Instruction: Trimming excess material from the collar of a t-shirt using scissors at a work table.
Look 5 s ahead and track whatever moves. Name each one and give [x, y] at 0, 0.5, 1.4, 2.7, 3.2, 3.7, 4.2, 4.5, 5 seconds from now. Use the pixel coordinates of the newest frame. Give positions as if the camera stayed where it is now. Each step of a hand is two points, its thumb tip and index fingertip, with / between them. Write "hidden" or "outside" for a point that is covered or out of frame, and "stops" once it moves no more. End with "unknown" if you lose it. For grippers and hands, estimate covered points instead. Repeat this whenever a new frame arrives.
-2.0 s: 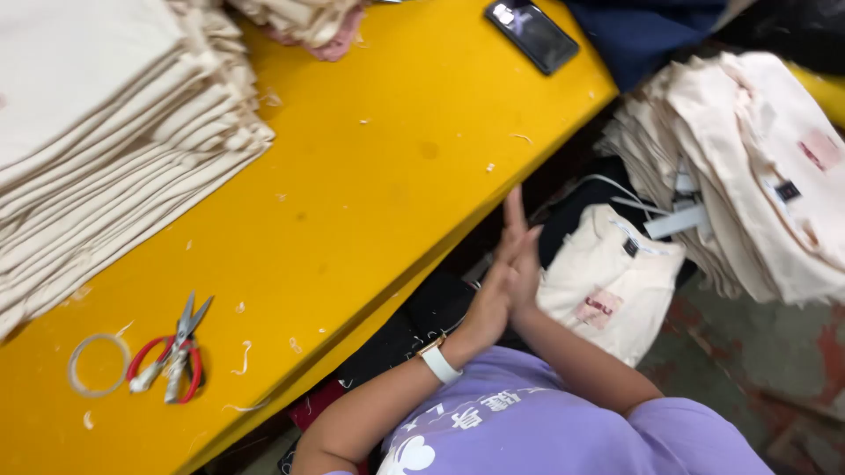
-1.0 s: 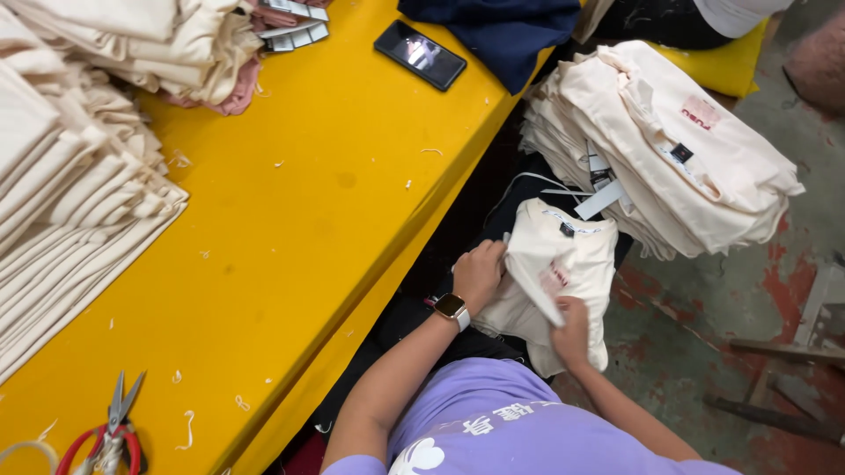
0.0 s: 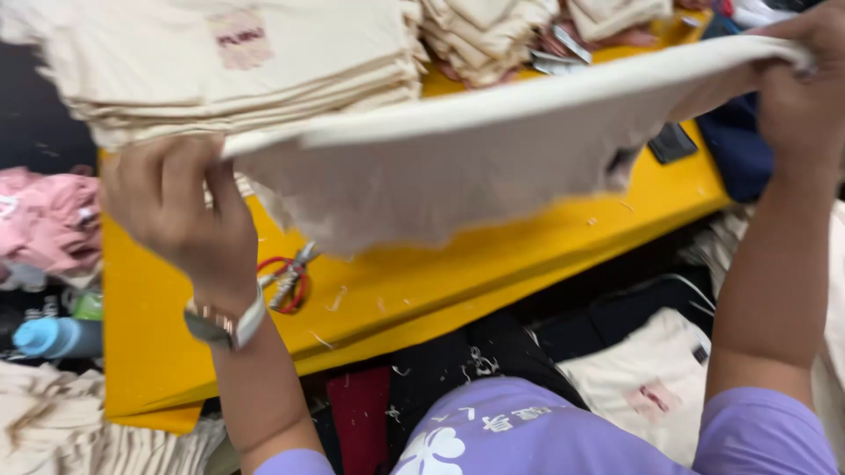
cream FUBU t-shirt: [475, 152] [453, 228] [469, 221] [474, 223] [468, 224] [460, 218] [461, 214] [472, 218] [466, 212]
red-handled scissors: [291, 274] [291, 274] [291, 274] [254, 269] stops
small black thread snips: hidden hidden hidden [293, 277] [279, 269] [394, 220] [411, 211] [431, 209] [393, 189]
left hand: [202, 131]/[215, 149] [338, 358]/[345, 340] [348, 166]/[363, 175] [235, 286]/[231, 280] [284, 279]/[273, 280] [395, 227]/[386, 214] [410, 214]/[409, 203] [449, 224]/[429, 193] [400, 189]/[395, 184]
right hand: [777, 69]/[758, 38] [615, 230]/[613, 216] [414, 189]/[411, 169] [418, 202]/[417, 181] [424, 227]/[432, 198] [426, 229]/[430, 205] [426, 228]/[429, 198] [428, 233]/[431, 192] [425, 230]/[421, 197]

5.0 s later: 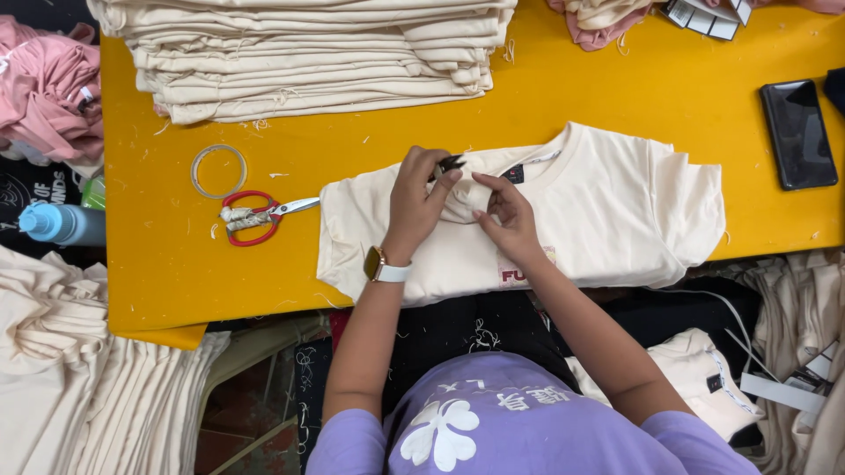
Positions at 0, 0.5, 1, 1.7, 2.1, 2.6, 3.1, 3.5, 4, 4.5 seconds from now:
small black thread snips: [448, 164] [458, 189] [460, 199] [459, 198] [457, 201] [457, 205] [456, 206] [455, 208] [455, 211] [460, 213]
left hand: [457, 168]/[452, 157] [462, 197]/[461, 177] [464, 204]/[456, 194] [464, 205]/[457, 194] [461, 204]/[458, 196] [467, 209]/[460, 204] [469, 213]/[459, 208] [471, 215]/[459, 209] stops
right hand: [471, 212]/[477, 172] [468, 203]/[476, 183] [469, 204]/[475, 180] [468, 205]/[473, 181] [466, 208]/[468, 184] [480, 195]/[468, 185] stops

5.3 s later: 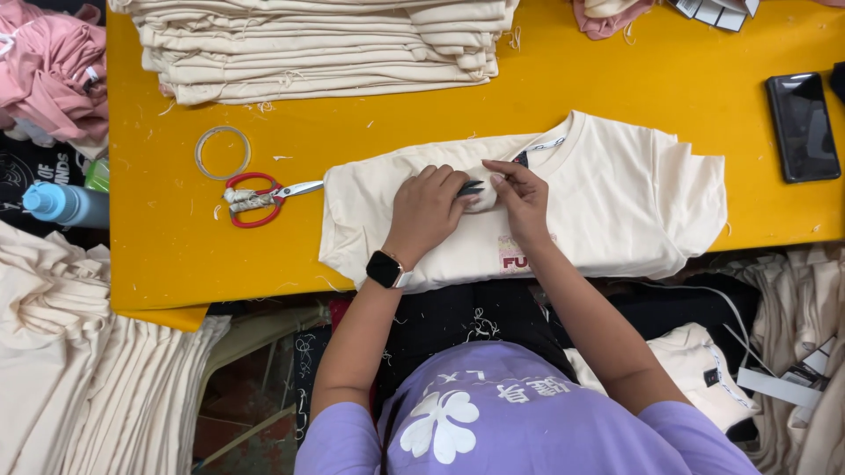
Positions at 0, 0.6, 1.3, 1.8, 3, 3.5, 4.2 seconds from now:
small black thread snips: [467, 189] [469, 186] [469, 190] [470, 191] [469, 195] [470, 196] [451, 198]
left hand: [473, 196]/[465, 182] [475, 192]/[467, 184] [474, 196]/[467, 188] [473, 197]/[466, 190] [476, 200]/[470, 196] [481, 201]/[474, 196] [474, 207]/[464, 204]

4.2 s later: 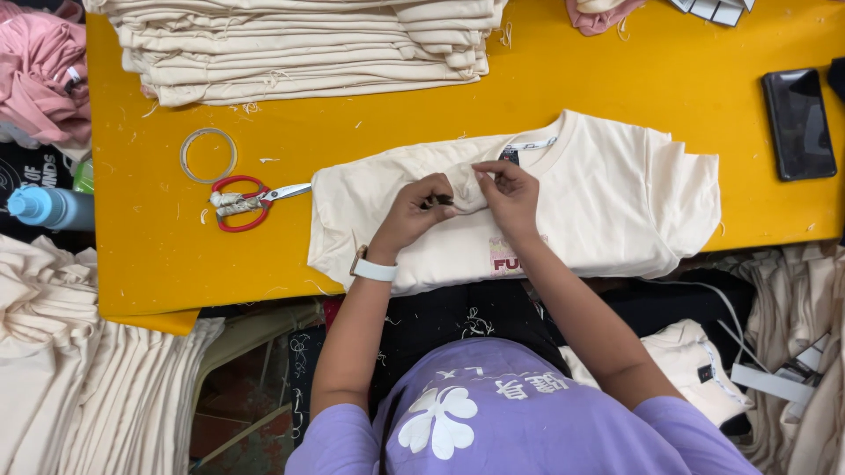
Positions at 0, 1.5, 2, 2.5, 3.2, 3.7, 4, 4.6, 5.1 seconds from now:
small black thread snips: [440, 201] [408, 162] [359, 152] [358, 151] [357, 205] [473, 219] [489, 196] [489, 199] [446, 226]
left hand: [463, 210]/[453, 206] [413, 181]/[404, 161] [370, 160]/[357, 152] [370, 157]/[358, 151] [366, 218]/[358, 201] [476, 233]/[474, 213] [500, 206]/[485, 197] [497, 209]/[487, 193] [464, 251]/[446, 218]
right hand: [479, 175]/[477, 166] [474, 180]/[476, 169] [532, 144]/[542, 130] [585, 134]/[581, 118] [625, 245]/[620, 242] [534, 223]/[530, 220] [514, 202]/[515, 205] [519, 202]/[522, 207] [566, 265]/[577, 251]

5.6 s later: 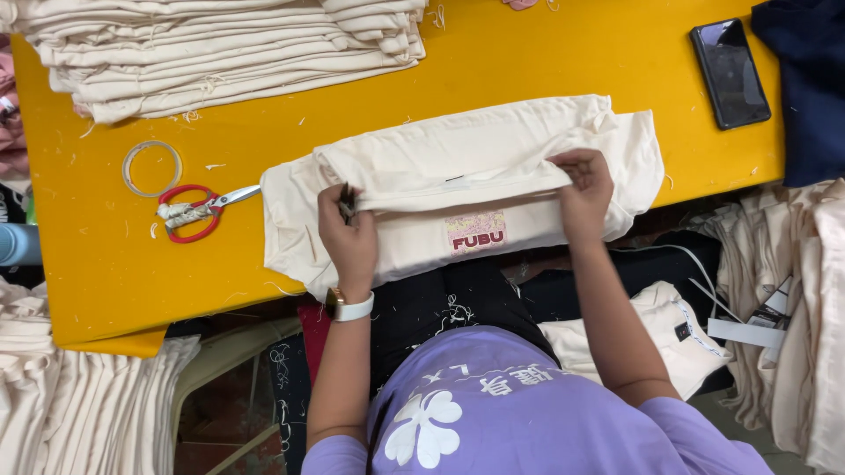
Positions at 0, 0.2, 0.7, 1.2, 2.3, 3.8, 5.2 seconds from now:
small black thread snips: [347, 202] [333, 198] [334, 209] [343, 215] [357, 232] [381, 231] [366, 217]
left hand: [358, 211]/[350, 188] [355, 195]/[350, 178] [344, 203]/[337, 188] [353, 210]/[347, 197] [374, 235]/[355, 222] [381, 239]/[373, 234] [379, 219]/[363, 212]
right hand: [550, 167]/[564, 157] [571, 162]/[565, 140] [568, 159]/[560, 157] [550, 177]/[548, 168] [382, 241]/[379, 225] [388, 235]/[397, 230] [467, 180]/[462, 189]

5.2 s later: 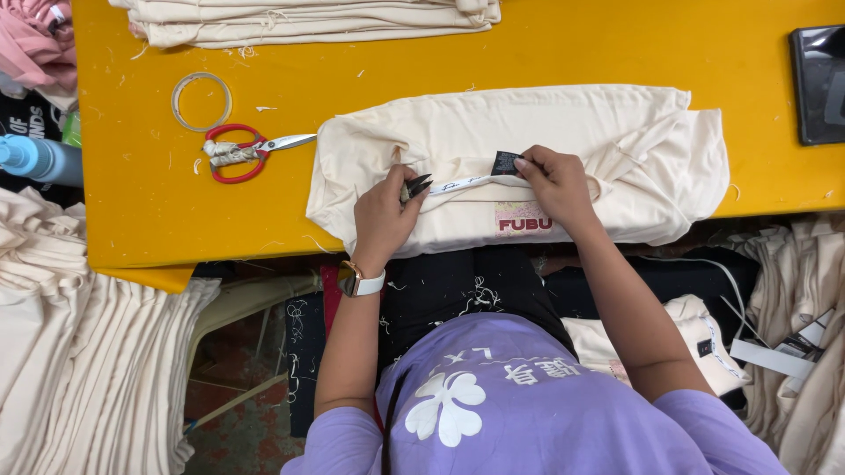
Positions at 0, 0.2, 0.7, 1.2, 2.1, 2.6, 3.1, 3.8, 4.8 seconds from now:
small black thread snips: [416, 186] [422, 169] [502, 175] [514, 173] [478, 186] [476, 198] [479, 189] [472, 171] [525, 165]
left hand: [428, 190]/[413, 180] [447, 181]/[423, 160] [504, 183]/[496, 168] [512, 179]/[503, 166] [478, 205]/[473, 184] [471, 208]/[469, 194] [480, 199]/[475, 184] [477, 184]/[472, 168] [530, 180]/[520, 164]
right hand: [522, 163]/[516, 171] [524, 147]/[518, 155] [527, 145]/[522, 152] [525, 144]/[520, 148] [495, 214]/[502, 195] [493, 210]/[499, 200] [516, 195]/[523, 182] [586, 177]/[576, 172] [547, 177]/[545, 179]

